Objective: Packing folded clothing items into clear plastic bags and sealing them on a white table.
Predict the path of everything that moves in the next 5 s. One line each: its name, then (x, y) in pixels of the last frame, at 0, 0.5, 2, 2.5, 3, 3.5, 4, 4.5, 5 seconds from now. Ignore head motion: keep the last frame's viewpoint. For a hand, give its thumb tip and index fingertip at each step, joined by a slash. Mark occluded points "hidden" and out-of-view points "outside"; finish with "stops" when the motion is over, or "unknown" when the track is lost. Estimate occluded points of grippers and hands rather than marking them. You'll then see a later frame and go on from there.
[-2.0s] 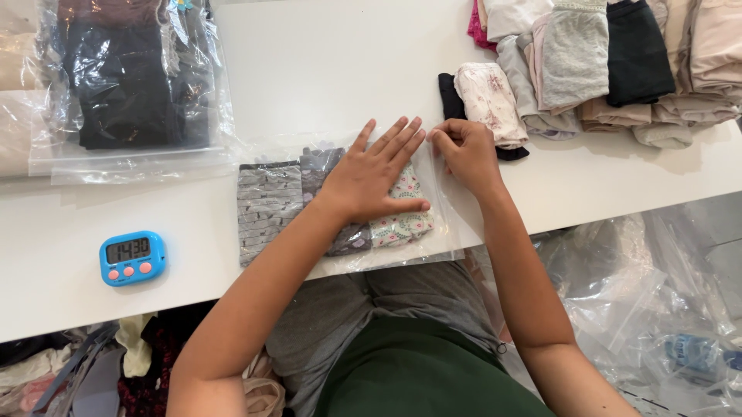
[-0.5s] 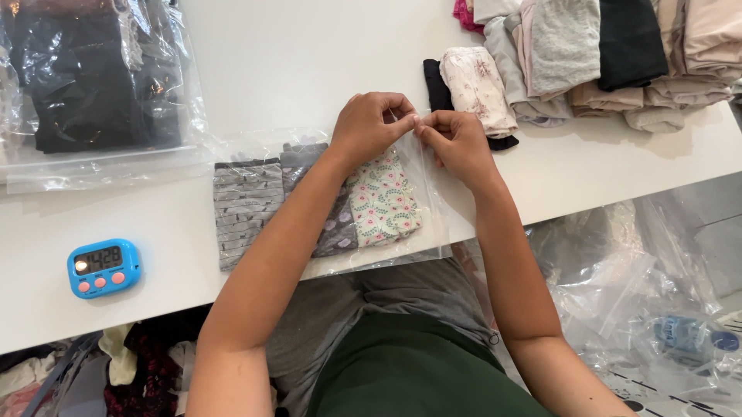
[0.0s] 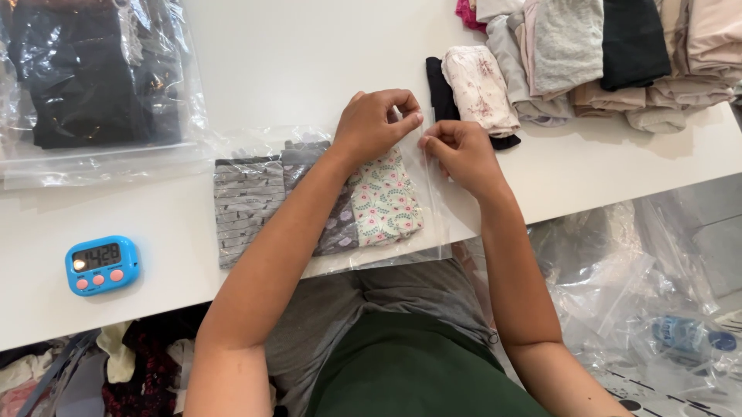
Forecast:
left hand: (419, 117)/(419, 124) (419, 114)/(418, 121) (430, 127)/(421, 130) stops
right hand: (424, 142)/(421, 144) (426, 153)/(423, 157) (429, 164)/(428, 175) (433, 179)/(431, 191) (435, 180)/(431, 189) (437, 192)/(432, 199) (437, 206)/(437, 218) (437, 203)/(435, 213) (437, 212)/(437, 222)

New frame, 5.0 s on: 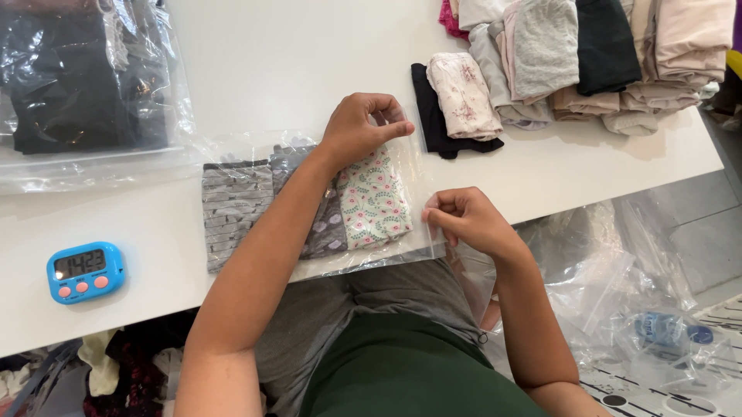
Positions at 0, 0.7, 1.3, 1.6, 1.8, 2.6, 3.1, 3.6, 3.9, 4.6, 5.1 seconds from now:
clear zip bag of three patterned garments: (315, 203) (315, 203) (316, 203) (315, 203) (315, 203) (314, 202) (314, 203) (314, 202) (315, 201) (317, 202) (344, 212)
left hand: (413, 126)/(405, 128) (412, 125)/(405, 127) (413, 125)/(406, 127) (413, 125)/(406, 127) (413, 125)/(406, 127) (413, 125)/(406, 128) (413, 125)/(405, 127) (412, 125)/(405, 128) (414, 128)/(405, 130) (415, 134)/(407, 131) (417, 132)/(421, 101)
right hand: (424, 214)/(425, 223) (425, 221)/(427, 232) (431, 230)/(428, 241) (426, 234)/(430, 243) (427, 235)/(432, 245) (430, 245)/(428, 256) (430, 253)/(429, 262) (424, 235)/(425, 244) (419, 227)/(427, 238) (414, 180)/(413, 193) (445, 177)/(435, 168)

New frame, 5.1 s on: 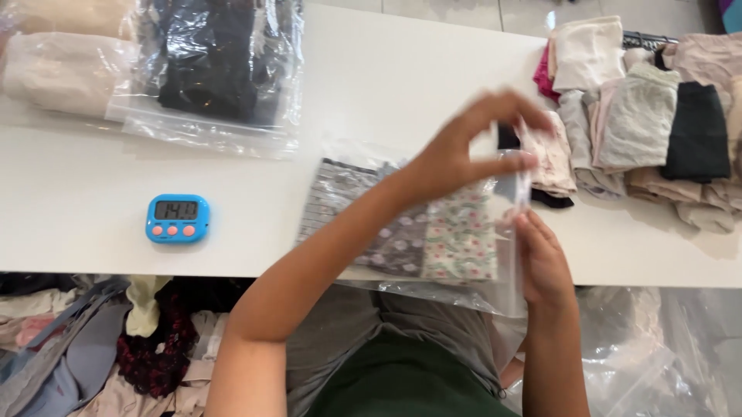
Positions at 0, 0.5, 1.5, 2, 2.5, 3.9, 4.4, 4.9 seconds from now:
clear zip bag of three patterned garments: (412, 226) (461, 250) (206, 250) (56, 32) (46, 41) hidden hidden hidden
left hand: (533, 168)/(544, 142) (391, 372)/(455, 273) (129, 276)/(142, 235) (11, 51)/(22, 46) (21, 100)/(40, 97) unknown
right hand: (520, 218)/(510, 208) (503, 310)/(502, 289) (376, 347)/(364, 343) (376, 334)/(363, 331) (376, 334)/(362, 329) (400, 297)/(393, 285) (409, 287)/(399, 282) (401, 277)/(398, 264)

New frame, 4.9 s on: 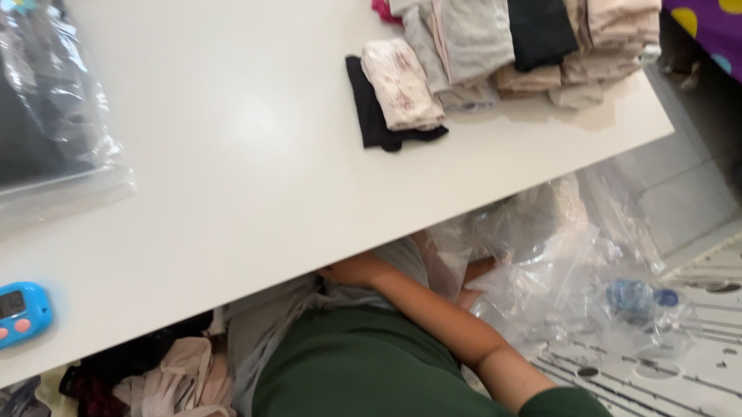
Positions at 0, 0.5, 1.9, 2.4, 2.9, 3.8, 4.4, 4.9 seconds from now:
clear plastic zip bag: hidden hidden (320, 338) (337, 271) (329, 316) (257, 284) (202, 215) (248, 206)
right hand: (308, 267)/(309, 252) (305, 277)/(299, 265) (383, 378)/(392, 359) (429, 239)/(440, 190) (410, 258)/(407, 230) (353, 287)/(365, 208) (325, 293)/(307, 280) (362, 264)/(346, 250)

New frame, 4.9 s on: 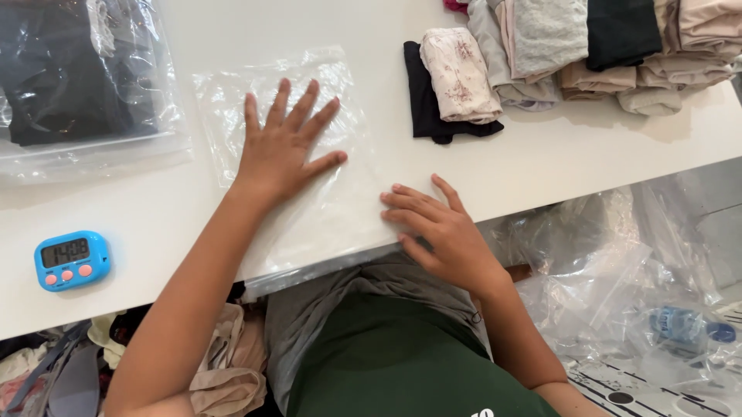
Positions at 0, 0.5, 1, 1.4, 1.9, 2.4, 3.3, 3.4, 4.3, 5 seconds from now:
clear plastic zip bag: (296, 168) (295, 133) (306, 129) (310, 135) (334, 150) (332, 137) (277, 104) stops
folded cream garment with pink flowers: (460, 75) (460, 75) (460, 75) (460, 75) (460, 75) (460, 75) (457, 62) (472, 62) (454, 77) (454, 77)
folded heather grey garment: (548, 35) (548, 35) (548, 35) (548, 35) (548, 35) (548, 35) (548, 35) (548, 35) outside (599, 6)
left hand: (350, 157)/(336, 105) (363, 208)/(344, 184) (332, 229)/(330, 227) (335, 219)/(338, 226) (340, 252)/(355, 242) (292, 241)/(329, 203) (287, 191)/(305, 163) stops
right hand: (398, 237)/(385, 221) (405, 224)/(396, 210) (405, 226)/(398, 212) (377, 243)/(377, 241) (387, 235)/(383, 257) (386, 243)/(398, 262) (469, 80)/(473, 46) (502, 68)/(490, 48) (525, 17)/outside (610, 3)/outside

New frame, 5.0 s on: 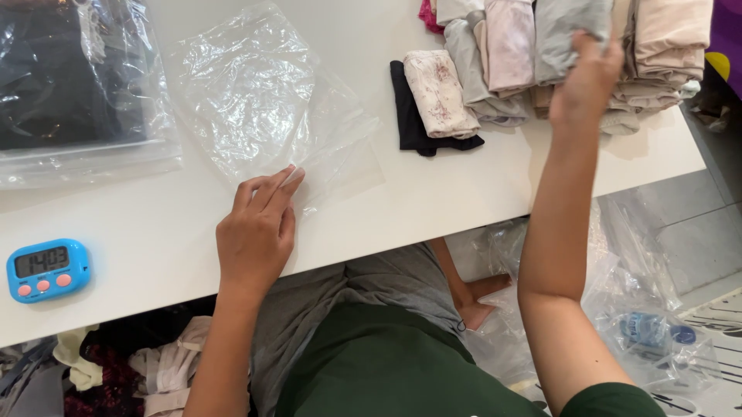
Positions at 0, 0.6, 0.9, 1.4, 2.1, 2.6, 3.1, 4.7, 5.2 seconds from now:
clear plastic zip bag: (272, 116) (272, 111) (279, 112) (274, 114) (280, 121) (280, 121) (264, 118) (317, 159) (305, 137)
folded heather grey garment: (568, 37) (534, 159) (537, 166) stops
folded pale pink garment: (510, 44) (510, 44) (515, 46) (539, 41) (381, 240) (425, 236) (398, 236) (280, 106) (262, 71)
left hand: (281, 201)/(300, 172) (287, 205)/(303, 175) (285, 201)/(302, 173) (284, 203)/(307, 181) (375, 238)/(378, 215) (302, 210)/(306, 190) (275, 205)/(285, 174) (327, 276)/(380, 231) (327, 231)/(353, 192)
right hand: (577, 35)/(597, 27) (502, 194)/(530, 148) (513, 42)/(533, 40) (568, 10)/(561, 21) (403, 235)/(414, 170) (446, 225)/(434, 209) (423, 227)/(415, 226) (281, 159)/(261, 119) (366, 249)/(343, 238)

